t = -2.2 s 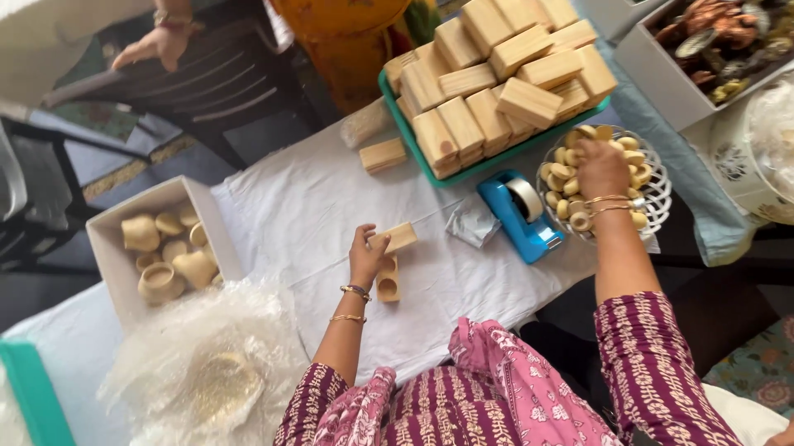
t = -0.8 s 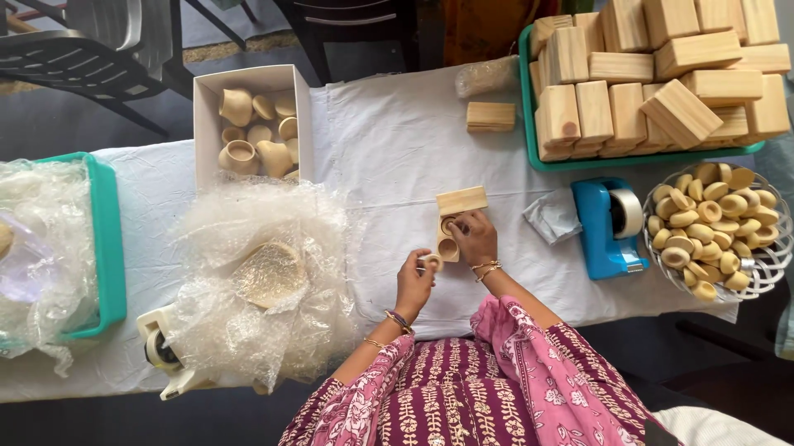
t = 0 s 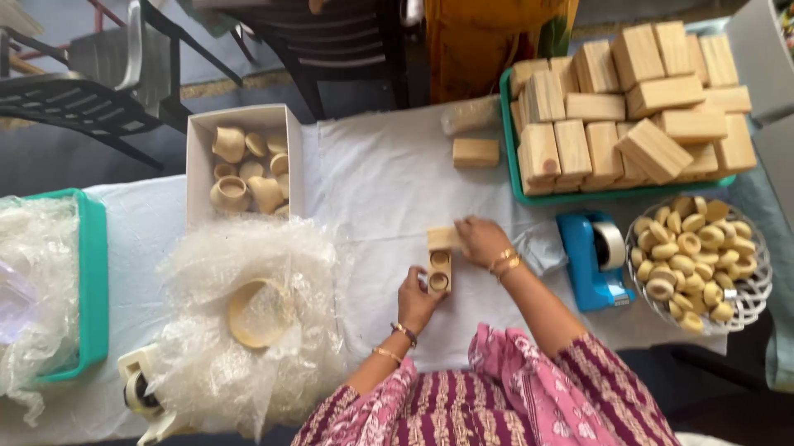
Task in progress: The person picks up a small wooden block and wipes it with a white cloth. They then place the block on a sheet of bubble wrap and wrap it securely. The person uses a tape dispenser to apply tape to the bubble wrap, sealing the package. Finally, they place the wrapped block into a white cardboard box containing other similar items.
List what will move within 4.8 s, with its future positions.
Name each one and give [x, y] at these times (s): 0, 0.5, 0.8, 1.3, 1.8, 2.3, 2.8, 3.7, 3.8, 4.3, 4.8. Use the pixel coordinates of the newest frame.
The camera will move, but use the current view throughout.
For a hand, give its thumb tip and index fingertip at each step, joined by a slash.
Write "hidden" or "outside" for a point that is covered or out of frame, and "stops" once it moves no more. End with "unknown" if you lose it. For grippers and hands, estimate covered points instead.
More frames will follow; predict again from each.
wooden box block with two round holes: [439, 271] [435, 270] [435, 264] [431, 268] [431, 268] [431, 268] [436, 268] [442, 266] [439, 264] [525, 247] [452, 232]
flat wooden lid: [447, 237] [438, 258] [435, 259] [432, 265] [432, 265] [432, 265] [436, 264] [443, 263] [439, 260] [521, 245] [453, 229]
shallow wooden bowl: [259, 312] [259, 312] [259, 312] [258, 298] [240, 294] [192, 333] [277, 300] [260, 309] stops
clear bubble wrap sheet: hidden hidden hidden [267, 277] [266, 270] [255, 262] [248, 250] [385, 189] [371, 201] [383, 245] [406, 227]
left hand: [448, 292]/[425, 275] [433, 279]/[431, 269] [442, 284]/[433, 263] [293, 312]/[235, 280] [288, 300]/[226, 282] [248, 310]/[170, 323] [298, 303]/[250, 286] [379, 241]/[385, 223] [382, 245]/[393, 235] [402, 282]/[390, 271] [435, 272]/[435, 260]
right hand: [463, 245]/[455, 222] [438, 282]/[456, 266] [443, 283]/[457, 250] [299, 309]/[318, 288] [332, 238]/[333, 247] [306, 246]/[309, 257] [303, 172]/[287, 184] [440, 283]/[455, 233] [440, 290]/[444, 244] [517, 269]/[526, 244] [459, 255]/[456, 216]

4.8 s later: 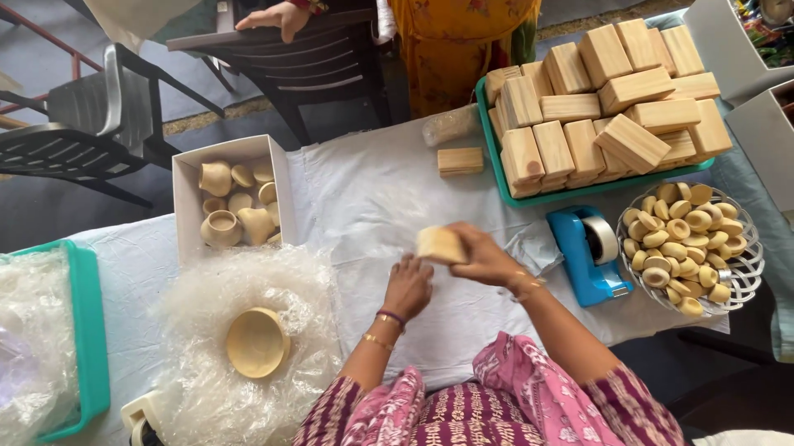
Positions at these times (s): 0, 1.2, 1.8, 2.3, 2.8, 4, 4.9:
wooden box block with two round holes: [442, 245] [416, 232] [418, 257] [415, 247] stops
flat wooden lid: [442, 242] [416, 228] [417, 254] [415, 244] [416, 250] hidden hidden
clear bubble wrap sheet: [397, 242] [411, 263] [426, 257] [420, 246] [425, 256] [421, 269] [426, 268]
left hand: [430, 283]/[429, 272] [367, 242]/[358, 229] [394, 243]/[402, 223] [408, 198]/[404, 176] [409, 203]/[408, 201] [422, 282]/[428, 276] [420, 294]/[425, 285]
right hand: [451, 267]/[444, 228] [420, 254]/[419, 211] [432, 273]/[423, 241] [439, 259]/[415, 245] [430, 267]/[417, 234] [446, 259]/[452, 237] [430, 262]/[414, 251]

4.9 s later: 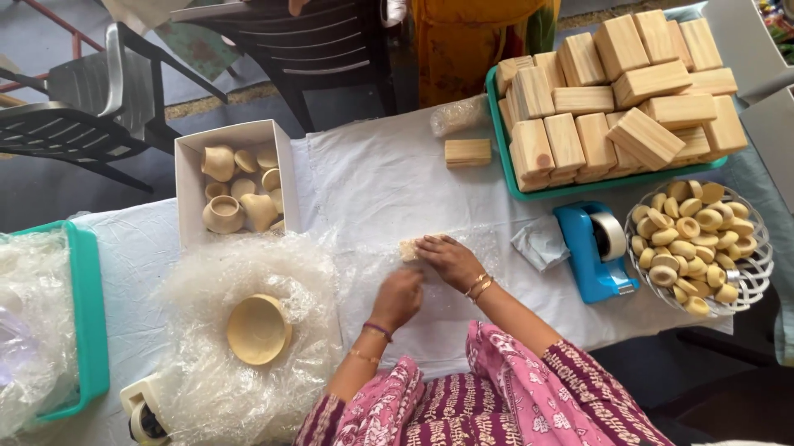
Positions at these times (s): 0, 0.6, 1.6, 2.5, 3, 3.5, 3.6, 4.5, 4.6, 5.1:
wooden box block with two round holes: [422, 248] [421, 251] [426, 247] [420, 250] [420, 250] [419, 255] [419, 255] [435, 263] [436, 267] [438, 275]
left hand: [421, 293]/[427, 284] [360, 250]/[361, 244] [412, 261]/[420, 238] [378, 269]/[375, 238] [407, 264]/[411, 235] [398, 264]/[410, 241] [373, 260]/[386, 242] [413, 269]/[424, 252] [411, 278]/[430, 257] [424, 292]/[432, 271]
right hand: [432, 260]/[416, 249] [431, 263]/[416, 251] [448, 261]/[431, 248] [433, 260]/[423, 237] [433, 260]/[423, 236] [433, 267]/[424, 242] [433, 267]/[422, 241] [474, 287]/[462, 270] [477, 288]/[471, 274] [446, 278]/[442, 250]

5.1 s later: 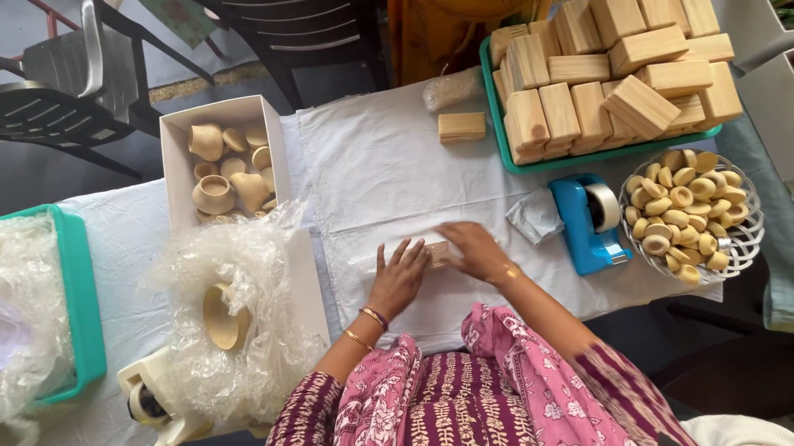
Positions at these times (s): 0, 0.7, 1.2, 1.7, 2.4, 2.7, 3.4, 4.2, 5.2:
clear bubble wrap sheet: [432, 256] [427, 247] [429, 258] [430, 256] [445, 251] stops
strip of clear tape: hidden hidden hidden hidden hidden hidden [608, 232] [618, 242] [588, 291]
left hand: [420, 272]/[428, 252] [402, 259]/[417, 237] [423, 270]/[416, 251] [419, 266]/[421, 246] [423, 260]/[414, 251] stops
right hand: [443, 258]/[438, 230] [445, 251]/[434, 242] [443, 267]/[431, 235] [441, 268]/[433, 244] [624, 248]/[633, 247] [622, 238]/[633, 241] [609, 241]/[613, 244] [627, 259]/[633, 256] [601, 292]/[598, 294]

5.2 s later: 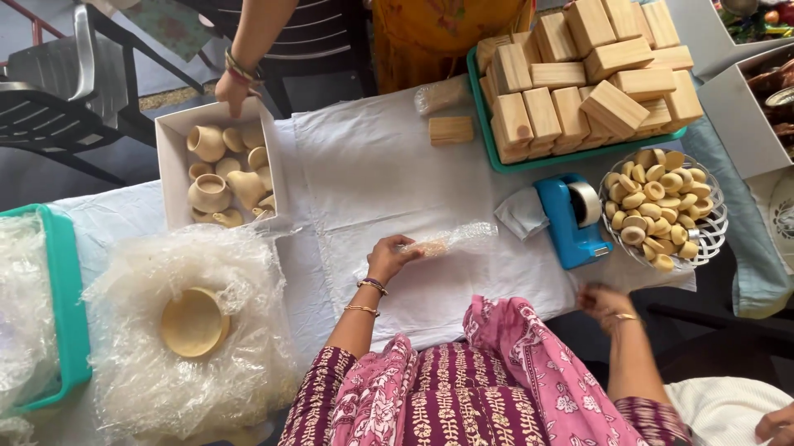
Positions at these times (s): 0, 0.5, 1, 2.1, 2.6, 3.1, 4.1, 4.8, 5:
wooden box block with two round holes: [426, 249] [415, 251] [412, 251] [421, 237] [412, 262] [406, 264] [411, 265] [412, 256] [412, 254]
clear bubble wrap sheet: [438, 244] [417, 251] [412, 251] [408, 228] [401, 255] [396, 259] [411, 264] [413, 256] [414, 254]
left hand: [423, 253]/[412, 246] [422, 254]/[410, 244] [423, 254]/[411, 245] [363, 247]/[359, 243] [390, 242]/[393, 244] [388, 248]/[384, 256] [400, 276]/[401, 256] [405, 260]/[409, 235] [404, 260]/[405, 239]
right hand: [587, 284]/[584, 286] [435, 257]/[439, 255] [427, 249]/[430, 242] [434, 243]/[433, 244] [425, 266]/[425, 267] [409, 279]/[398, 255] [416, 273]/[408, 246] [422, 262]/[420, 241] [414, 265]/[422, 232]

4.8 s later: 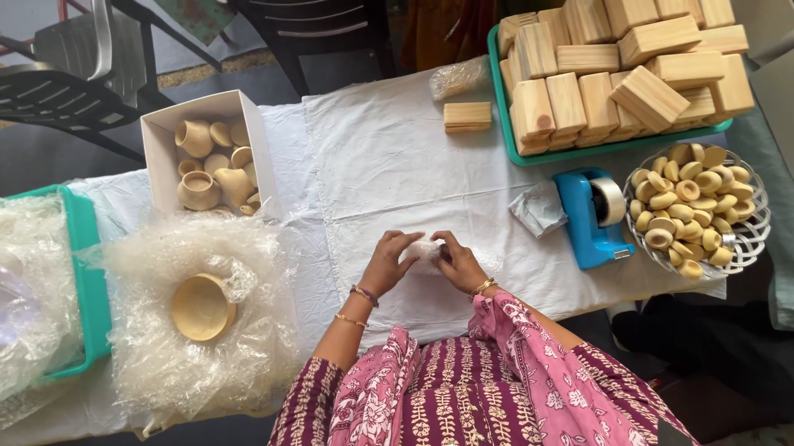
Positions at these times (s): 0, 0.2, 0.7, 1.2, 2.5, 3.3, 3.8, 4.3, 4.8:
wooden box block with two round holes: [426, 254] [426, 252] [426, 259] [435, 264] [443, 251] [445, 261] [438, 250] [434, 245] [425, 240]
clear bubble wrap sheet: [427, 254] [427, 252] [428, 259] [436, 264] [448, 241] [442, 248] [435, 241] [425, 235] [424, 241]
left hand: [418, 258]/[422, 234] [417, 257]/[418, 236] [415, 253]/[414, 249] [426, 275]/[427, 259] [432, 281]/[431, 267] [411, 237]/[437, 233] [407, 231]/[407, 228] [401, 253]/[404, 243] [402, 263]/[416, 256]
right hand: [435, 260]/[434, 238] [427, 263]/[436, 230] [431, 256]/[432, 246] [442, 252]/[440, 247] [469, 265]/[467, 249] [452, 249]/[441, 230] [435, 243]/[440, 222] [433, 257]/[433, 227] [434, 256]/[428, 235]

